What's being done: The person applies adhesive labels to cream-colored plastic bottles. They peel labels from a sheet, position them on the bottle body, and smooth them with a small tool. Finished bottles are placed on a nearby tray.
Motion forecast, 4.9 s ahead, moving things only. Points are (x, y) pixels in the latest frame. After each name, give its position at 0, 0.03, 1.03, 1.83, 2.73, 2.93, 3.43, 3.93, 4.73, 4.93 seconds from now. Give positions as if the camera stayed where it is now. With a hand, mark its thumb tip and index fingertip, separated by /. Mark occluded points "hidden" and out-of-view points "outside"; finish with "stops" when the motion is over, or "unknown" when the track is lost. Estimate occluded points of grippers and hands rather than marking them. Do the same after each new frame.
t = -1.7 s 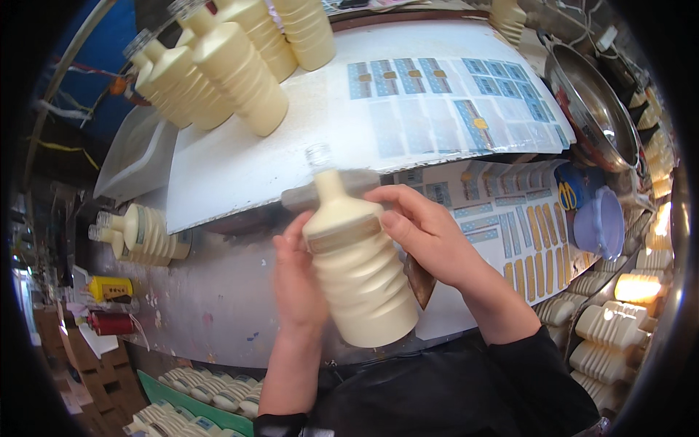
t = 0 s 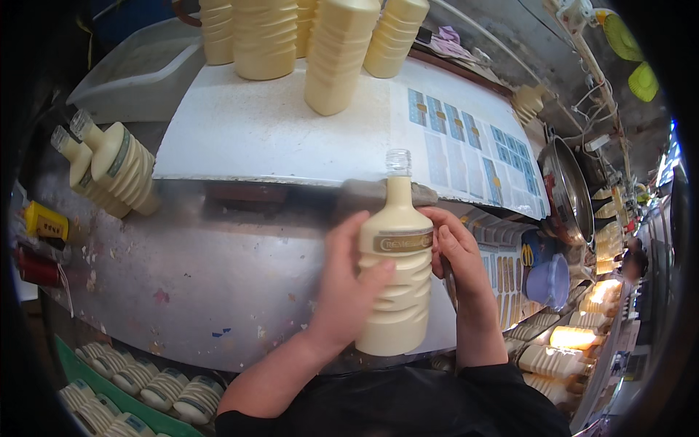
cream ribbed bottle: (394, 273) (394, 273) (385, 270) (389, 271) (383, 271) (384, 272) (379, 272) stops
flat brown scraper: (449, 282) (449, 282) (435, 287) (436, 289) (430, 292) (436, 285) (424, 289) (435, 222) (430, 223) (436, 222)
left hand: (386, 261)/(366, 219) (380, 254)/(364, 218) (341, 217)/(356, 216) (355, 227)/(356, 218) (341, 225)/(348, 219) (327, 220)/(347, 216) (336, 222)/(344, 216) (353, 227)/(347, 211) (354, 231)/(345, 209) (351, 231)/(342, 209)
right hand: (437, 226)/(416, 214) (434, 226)/(415, 213) (412, 232)/(401, 215) (415, 233)/(404, 215) (411, 229)/(399, 214) (419, 222)/(397, 214) (405, 228)/(391, 217) (441, 218)/(432, 198) (429, 223)/(439, 199) (433, 222)/(441, 198)

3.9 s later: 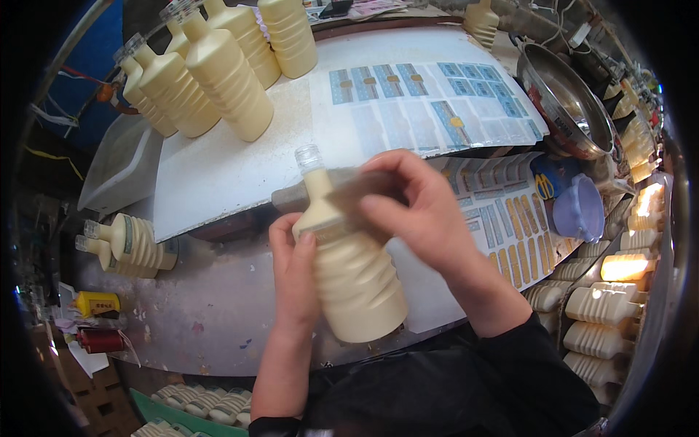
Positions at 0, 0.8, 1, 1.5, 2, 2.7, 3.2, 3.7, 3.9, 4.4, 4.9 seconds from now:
flat brown scraper: (366, 202) (382, 199) (389, 197) (344, 261) (327, 270) (313, 227) (298, 205) (283, 184) (320, 181) (360, 178) (340, 175)
left hand: (303, 230)/(302, 215) (304, 234)/(301, 214) (301, 235)/(298, 215) (345, 271)/(315, 234) (370, 261)/(325, 224) (362, 257)/(308, 223) (302, 232)/(317, 220) (283, 237)/(315, 222) (283, 237)/(313, 222) (301, 221)/(321, 217) (302, 243)/(287, 218)
right hand: (367, 197)/(358, 179) (381, 200)/(385, 172) (384, 197)/(386, 169) (369, 257)/(365, 252) (356, 276)/(334, 265) (327, 234)/(314, 212) (326, 250)/(307, 233) (310, 189)/(305, 146) (334, 194)/(326, 153) (371, 189)/(370, 151) (361, 186)/(361, 142)

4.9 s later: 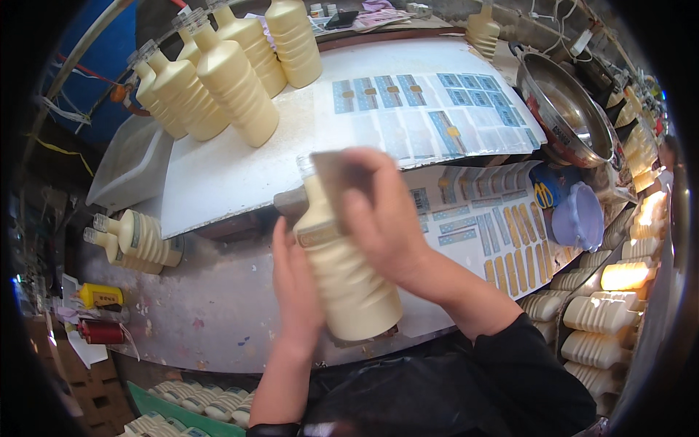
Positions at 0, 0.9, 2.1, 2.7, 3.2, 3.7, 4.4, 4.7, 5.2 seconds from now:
flat brown scraper: (337, 180) (325, 181) (401, 170) (466, 204) (453, 267) (431, 336) (415, 334) (413, 335) (422, 332)
blue label with gold emblem: (448, 132) (448, 132) (448, 132) (448, 145) (358, 316) stops
left hand: (301, 244)/(288, 221) (372, 273)/(313, 236) (347, 278)/(297, 237) (359, 322)/(311, 287) (356, 326)/(308, 281) (328, 312)/(309, 277) (343, 307)/(312, 276) (342, 308)/(312, 277) (325, 310)/(308, 277)
right hand: (357, 192)/(357, 150) (334, 190)/(334, 159) (412, 176)/(409, 145) (456, 171)/(450, 158) (399, 322)/(383, 316) (408, 306)/(398, 292) (381, 299)/(383, 271) (380, 300)/(384, 272) (389, 290)/(381, 270)

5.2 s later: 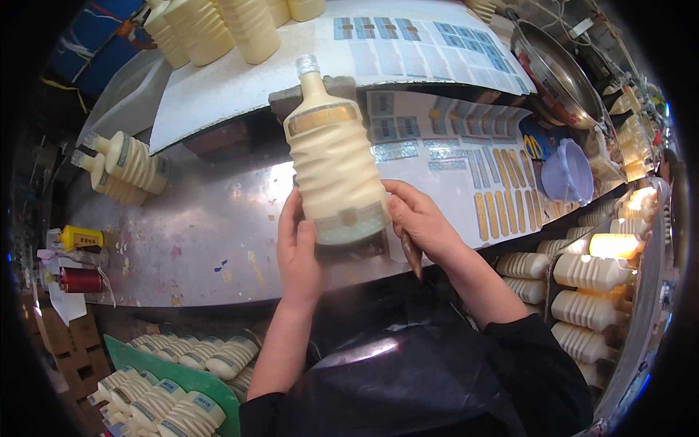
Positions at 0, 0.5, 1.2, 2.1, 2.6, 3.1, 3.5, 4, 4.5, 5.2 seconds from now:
flat brown scraper: (412, 253) (402, 256) (410, 263) (409, 269) (400, 285) (401, 258) (402, 258) (402, 256) (399, 256) (367, 209)
left hand: (310, 220)/(294, 189) (315, 220)/(295, 187) (344, 239)/(307, 199) (345, 237)/(308, 200) (326, 239)/(301, 201) (307, 220)/(298, 196) (308, 220)/(301, 198) (314, 210)/(302, 197) (313, 211)/(301, 197) (303, 214)/(301, 196)
right hand: (378, 200)/(369, 188) (377, 204)/(368, 189) (391, 208)/(376, 195) (395, 215)/(383, 192) (385, 226)/(372, 198) (369, 209)/(362, 193) (371, 208)/(362, 195) (370, 206)/(364, 196) (370, 207)/(364, 196) (378, 205)/(379, 192)

